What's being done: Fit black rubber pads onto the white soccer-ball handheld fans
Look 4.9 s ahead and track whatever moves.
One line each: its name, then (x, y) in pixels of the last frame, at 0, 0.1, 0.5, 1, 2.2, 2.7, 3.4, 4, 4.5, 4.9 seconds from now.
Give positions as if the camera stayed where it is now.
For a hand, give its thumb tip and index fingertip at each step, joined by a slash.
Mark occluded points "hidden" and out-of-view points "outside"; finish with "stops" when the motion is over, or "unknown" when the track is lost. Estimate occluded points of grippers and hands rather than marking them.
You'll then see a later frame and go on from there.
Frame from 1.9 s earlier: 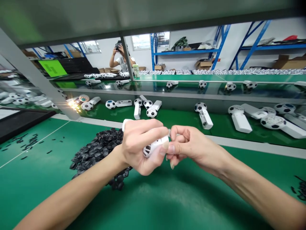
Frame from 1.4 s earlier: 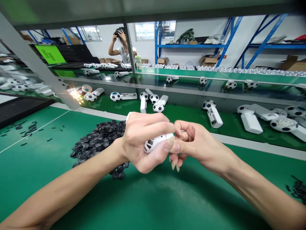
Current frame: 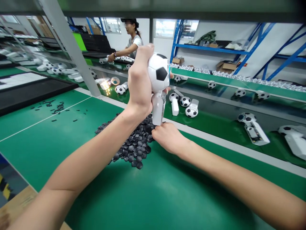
white soccer-ball handheld fan: (159, 86) (159, 87) (165, 104) (185, 132) (182, 115) (160, 93) (178, 117) (183, 120) (202, 104) (200, 100)
black rubber pad: hidden hidden (182, 116) (190, 114) hidden hidden hidden hidden hidden hidden
black rubber pad: hidden hidden hidden hidden hidden hidden (192, 106) (217, 104) (234, 103) (212, 113)
left hand: (157, 43)/(160, 62) (157, 48)/(161, 64) (175, 57)/(166, 75) (195, 93)/(184, 104) (196, 69)/(188, 84) (167, 44)/(163, 62) (192, 90)/(182, 97) (196, 104)/(176, 122) (206, 106)/(200, 100) (206, 97)/(202, 105)
right hand: (159, 134)/(156, 140) (160, 133)/(156, 139) (181, 118)/(179, 119) (190, 112)/(192, 116) (190, 106)/(196, 111) (160, 137)/(161, 139) (197, 112)/(190, 108) (214, 106)/(209, 108) (234, 106)/(224, 110) (209, 114)/(212, 121)

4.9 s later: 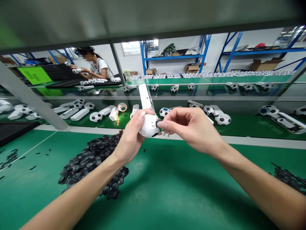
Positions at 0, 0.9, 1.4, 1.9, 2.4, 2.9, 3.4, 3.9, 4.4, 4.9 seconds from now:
white soccer-ball handheld fan: (148, 114) (111, 108) (100, 105) (104, 108) (104, 111) (105, 107) (103, 105) (116, 104) (140, 110) (154, 117)
black rubber pad: hidden hidden hidden hidden hidden hidden (144, 141) (152, 125) (148, 128) hidden
left hand: (149, 111)/(155, 116) (138, 107)/(133, 105) (122, 94)/(126, 90) (122, 94)/(127, 88) (123, 95)/(125, 87) (138, 108)/(134, 99) (140, 111)/(135, 103) (146, 111)/(139, 106) (139, 119)/(144, 115) (152, 127)/(152, 118)
right hand: (152, 127)/(164, 130) (151, 136)/(150, 143) (142, 145)/(143, 147) (142, 146)/(143, 146) (145, 146)/(144, 146) (139, 148)/(140, 149) (149, 146)/(151, 149) (147, 128)/(151, 131) (141, 133)/(153, 134) (140, 143)/(153, 137)

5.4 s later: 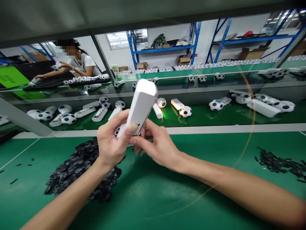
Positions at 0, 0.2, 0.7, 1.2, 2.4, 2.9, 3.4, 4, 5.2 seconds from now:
white soccer-ball handheld fan: (139, 114) (140, 108) (119, 111) (120, 113) (131, 115) stops
white soccer-ball handheld fan: (61, 115) (61, 115) (61, 115) (61, 115) (61, 115) (61, 115) (40, 113) outside hidden
small bunch of black rubber pads: hidden hidden hidden hidden hidden hidden hidden (103, 149) (119, 166)
left hand: (136, 126)/(138, 118) (138, 110)/(137, 112) (131, 110)/(130, 109) (128, 111)/(123, 108) (55, 126)/(53, 123) (82, 117)/(76, 121) unknown
right hand: (121, 140)/(140, 136) (126, 136)/(140, 134) (130, 150)/(136, 148) (131, 155)/(136, 153) (132, 162)/(140, 166) (130, 161)/(139, 166) (132, 147)/(131, 147) (85, 170)/(89, 149) (91, 214)/(101, 169)

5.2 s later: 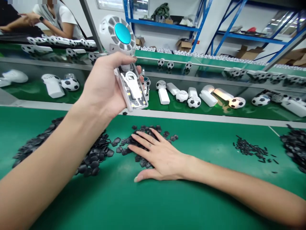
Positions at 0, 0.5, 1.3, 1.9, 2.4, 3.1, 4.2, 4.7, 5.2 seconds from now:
white soccer-ball handheld fan: hidden (139, 80) (146, 91) (146, 93) (149, 94) (151, 94) (149, 96) stops
black rubber pad: hidden hidden hidden hidden (162, 95) (157, 93) hidden (152, 95) (153, 93)
right hand: (133, 186)/(128, 146) (180, 136)/(178, 134) (189, 138)/(183, 144) (190, 138)/(182, 143) (163, 93)/(164, 96) (155, 90)/(158, 96) (173, 121)/(170, 124) (167, 134)/(169, 133) (175, 131)/(170, 140)

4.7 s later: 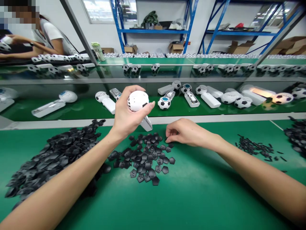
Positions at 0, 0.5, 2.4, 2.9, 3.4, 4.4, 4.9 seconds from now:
white soccer-ball handheld fan: (141, 109) (141, 109) hidden (158, 140) (156, 142) (136, 109) (132, 106)
right hand: (166, 141)/(168, 140) (170, 142)/(166, 152) unknown

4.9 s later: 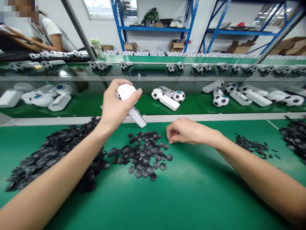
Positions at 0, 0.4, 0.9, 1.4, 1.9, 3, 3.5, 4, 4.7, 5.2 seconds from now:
white soccer-ball handheld fan: (131, 103) (134, 105) (132, 107) (141, 117) (143, 119) (143, 129) (135, 115) (130, 108) (127, 109) (152, 96)
black rubber pad: hidden hidden (162, 129) (159, 114) (155, 121) (155, 132) hidden hidden hidden hidden
left hand: (143, 90)/(133, 88) (148, 92)/(139, 92) (137, 86)/(136, 96) (138, 103)/(148, 110) (142, 110)/(151, 113) (154, 121)/(158, 129) unknown
right hand: (170, 141)/(172, 143) (170, 128)/(165, 130) (163, 129)/(161, 133) (153, 122)/(159, 118) (151, 129)/(158, 124) (139, 143)/(165, 130) (160, 136)/(160, 136) (167, 135)/(165, 140) (169, 129)/(168, 135) (161, 112)/(166, 104)

